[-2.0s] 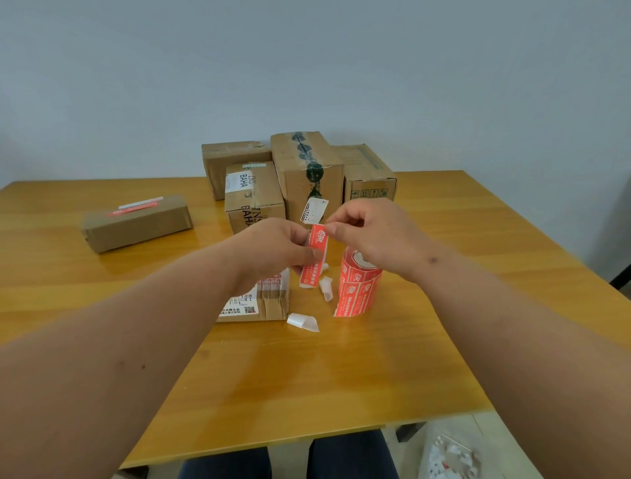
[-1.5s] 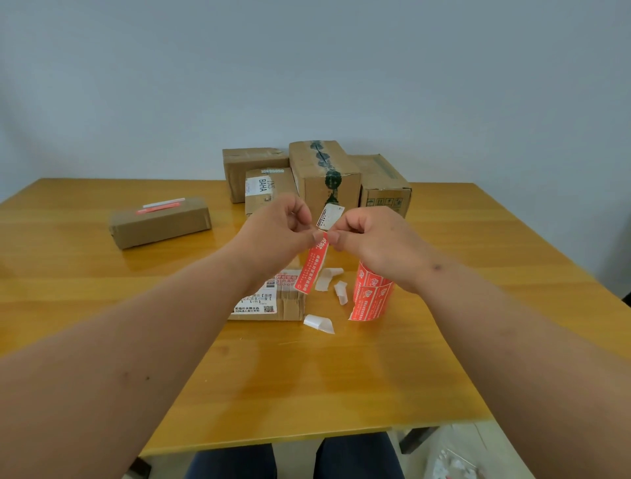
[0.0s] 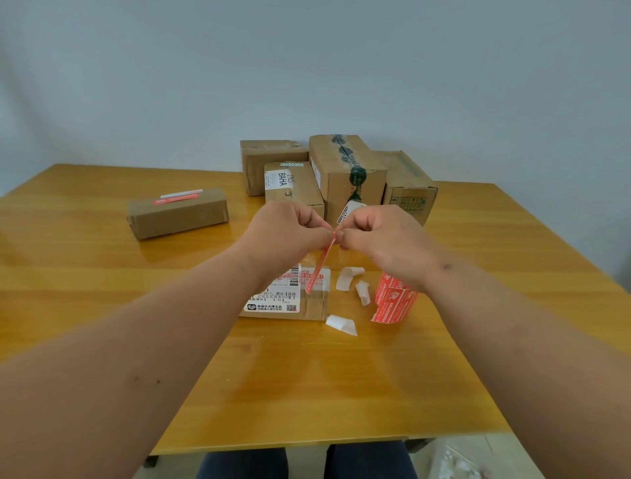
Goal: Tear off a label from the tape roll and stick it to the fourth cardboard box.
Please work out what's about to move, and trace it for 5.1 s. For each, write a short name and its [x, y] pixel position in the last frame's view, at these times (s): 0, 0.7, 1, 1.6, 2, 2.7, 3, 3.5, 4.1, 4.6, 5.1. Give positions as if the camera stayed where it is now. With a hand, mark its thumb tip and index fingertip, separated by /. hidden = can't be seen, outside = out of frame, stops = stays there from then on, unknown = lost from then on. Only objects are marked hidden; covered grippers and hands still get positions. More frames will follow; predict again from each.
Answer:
red sticker label: [320, 263] [334, 241] [285, 211] [306, 228] [284, 247] [279, 270] [278, 274] stops
white backing paper strip: hidden [344, 239] [389, 291] [369, 317] stops
left hand: [339, 233]/[336, 240] [321, 225]/[327, 224] [272, 200]/[274, 193] [298, 224]/[302, 220] [263, 257]/[269, 253] [256, 266]/[258, 268] [254, 272]/[255, 273] [261, 270]/[256, 270] [260, 275]/[242, 272] [254, 262]/[251, 253] [249, 279]/[252, 257]
right hand: [334, 229]/[332, 243] [356, 234]/[358, 247] [387, 244]/[404, 268] [317, 222]/[310, 228] [292, 249]/[291, 244] [299, 265]/[300, 264] [298, 272]/[299, 268] [297, 273]/[299, 268] [297, 265]/[304, 261] [304, 258]/[305, 261] [293, 283]/[291, 269]

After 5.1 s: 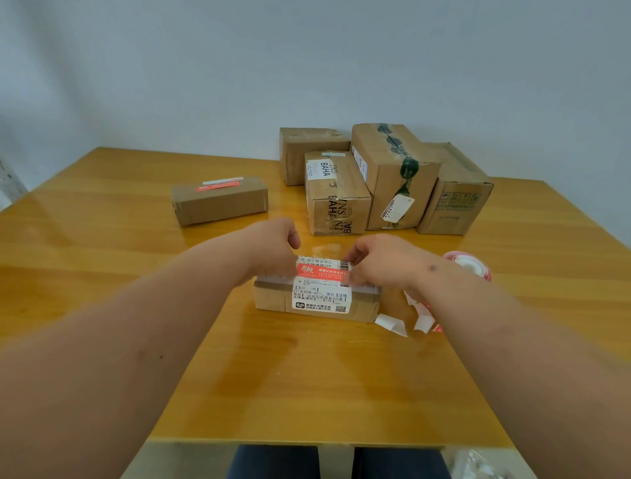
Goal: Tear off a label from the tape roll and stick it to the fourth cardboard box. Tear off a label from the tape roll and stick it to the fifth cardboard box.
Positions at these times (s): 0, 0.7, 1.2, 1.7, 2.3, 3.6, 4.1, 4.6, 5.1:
red label tape roll: [462, 274] [462, 274] [462, 274] [462, 274] [462, 274] [462, 274] [462, 274] [462, 274] [460, 292]
slim cardboard box with shipping label: [317, 289] [317, 289] [317, 289] [317, 289] [305, 284] [210, 222] stops
BAHA cardboard box: [337, 194] [337, 194] [337, 194] [337, 194] [337, 194] [325, 222] [334, 273] stops
red sticker label: [323, 273] [325, 273] [326, 274] [322, 276] [215, 207] stops
left hand: [297, 271]/[298, 249] [293, 262]/[297, 243] [315, 262]/[299, 246] [319, 269]/[297, 246] [280, 256]/[284, 236] [295, 195]/[298, 173] [327, 240]/[314, 227] [436, 248]/[437, 247] [460, 278]/[445, 288]
right hand: [342, 278]/[339, 264] [352, 254]/[352, 264] [348, 265]/[347, 263] [330, 273]/[344, 268] [346, 262]/[332, 257] [328, 236]/[335, 204] [393, 265]/[363, 248] [479, 300]/[477, 293] [462, 295]/[483, 301]

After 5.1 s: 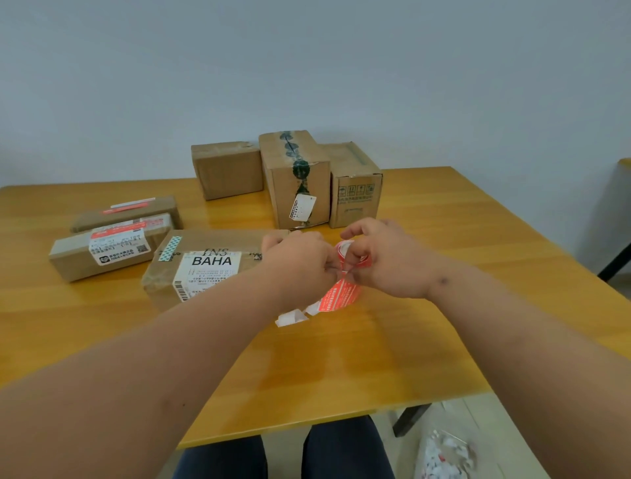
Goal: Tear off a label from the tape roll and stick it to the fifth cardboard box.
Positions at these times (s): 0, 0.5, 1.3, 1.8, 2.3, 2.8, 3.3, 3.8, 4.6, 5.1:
red sticker label: hidden hidden hidden hidden [318, 257] [319, 242] [323, 242] [324, 241] [321, 231] [306, 213]
left hand: [341, 262]/[333, 274] [334, 247]/[332, 261] [335, 242]/[331, 256] [331, 235]/[325, 251] [336, 241]/[327, 257] [338, 224]/[327, 242] [336, 241]/[330, 248] [334, 244]/[330, 250] [331, 233]/[323, 242] [312, 211]/[311, 221]
right hand: [341, 277]/[350, 278] [335, 252]/[337, 252] [329, 253]/[336, 254] [328, 245]/[341, 248] [325, 254]/[338, 254] [328, 249]/[339, 247] [328, 255]/[342, 254] [326, 253]/[338, 249] [326, 257]/[347, 260] [320, 265]/[331, 250]

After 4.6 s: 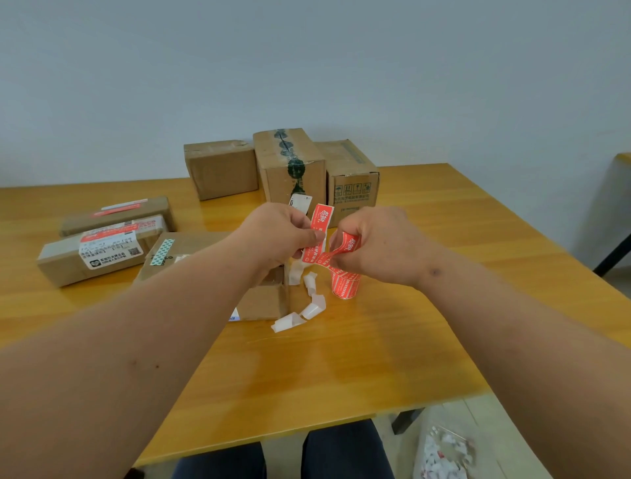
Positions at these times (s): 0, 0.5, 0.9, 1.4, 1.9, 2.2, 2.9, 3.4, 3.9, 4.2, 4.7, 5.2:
red sticker label: [317, 232] [301, 215] [297, 217] [269, 211] [251, 227] [247, 226] [260, 220] [263, 231] [241, 225] [266, 225] [253, 230] [213, 237]
white backing paper strip: hidden hidden hidden hidden hidden hidden [274, 241] [281, 247] [316, 298] [309, 339] stops
left hand: [327, 235]/[319, 244] [308, 212]/[307, 222] [307, 220]/[306, 227] [275, 211]/[253, 217] [252, 231]/[251, 235] [245, 235]/[246, 238] [244, 243]/[245, 249] [256, 255]/[253, 259] [240, 250]/[234, 256] [249, 218]/[238, 235] [235, 226]/[225, 213] [214, 221]/[231, 250]
right hand: [323, 259]/[344, 262] [316, 268]/[328, 252] [304, 228]/[309, 238] [279, 226]/[279, 232] [248, 226]/[252, 235] [246, 229]/[246, 238] [270, 236]/[285, 246] [282, 240]/[290, 246] [331, 264]/[325, 275] [274, 200]/[281, 238] [264, 228]/[265, 233] [224, 230]/[230, 237]

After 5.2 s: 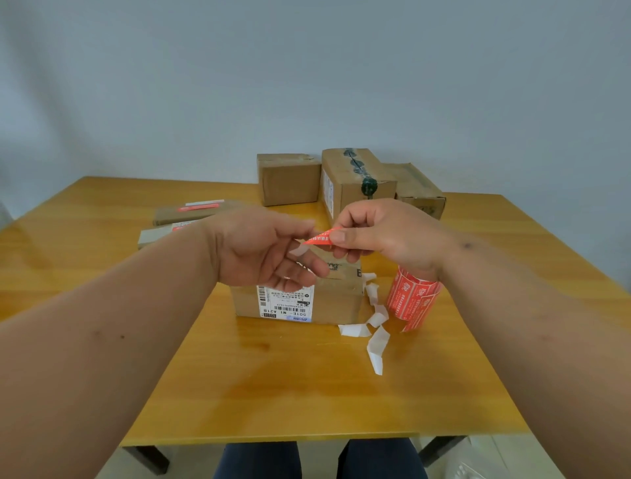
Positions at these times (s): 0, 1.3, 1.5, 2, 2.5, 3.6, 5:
red sticker label: [315, 242] [297, 251] [300, 254] [304, 260] [305, 262] stops
left hand: [317, 228]/[330, 255] [288, 232]/[285, 239] [283, 240]/[282, 251] [287, 254]/[281, 254] [289, 247]/[280, 248] [290, 248]/[280, 230] [267, 256]/[275, 227]
right hand: [328, 237]/[331, 244] [313, 252]/[314, 252] [323, 248]/[322, 253] [320, 251]/[321, 255] [322, 253]/[323, 258] [327, 252]/[334, 243] [326, 262]/[324, 242]

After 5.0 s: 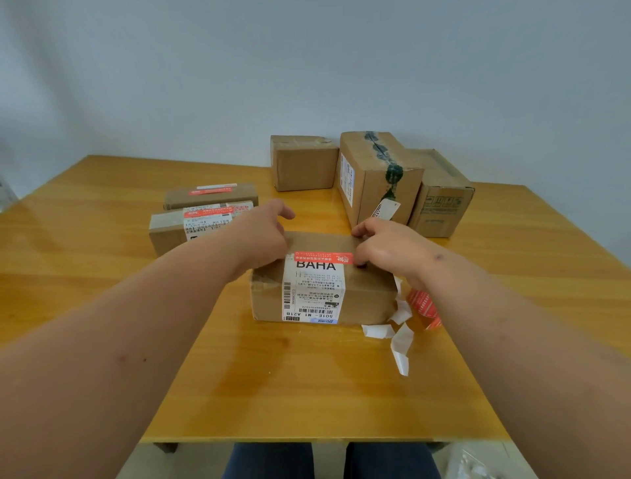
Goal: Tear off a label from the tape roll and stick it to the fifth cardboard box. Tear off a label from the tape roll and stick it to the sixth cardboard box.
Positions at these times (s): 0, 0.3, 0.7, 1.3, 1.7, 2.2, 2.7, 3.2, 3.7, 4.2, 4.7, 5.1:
red label tape roll: [426, 303] [426, 303] [426, 303] [426, 303] [426, 303] [426, 303] [430, 290] [425, 288] [426, 284] stops
BAHA cardboard box: [323, 278] [324, 278] [307, 257] [314, 271] [322, 267] stops
red sticker label: [323, 257] [323, 257] [307, 254] hidden hidden hidden hidden hidden hidden hidden hidden hidden
left hand: [287, 247]/[294, 215] [283, 238]/[291, 214] [268, 178]/[264, 205] [259, 256]/[267, 232] [340, 230]/[346, 207] [451, 282]/[435, 287] [450, 284]/[441, 290] [446, 273]/[441, 291] [443, 264]/[434, 280] [445, 252]/[440, 265] [453, 259]/[441, 271] [449, 245]/[431, 263]
right hand: [349, 255]/[345, 232] [365, 241]/[350, 230] [366, 195]/[367, 223] [377, 256]/[367, 247] [442, 244]/[425, 244] [470, 306]/[467, 297] [460, 297]/[469, 294] [448, 292]/[462, 293] [445, 278]/[459, 281] [441, 273]/[443, 245] [439, 273]/[444, 269] [437, 266]/[443, 267]

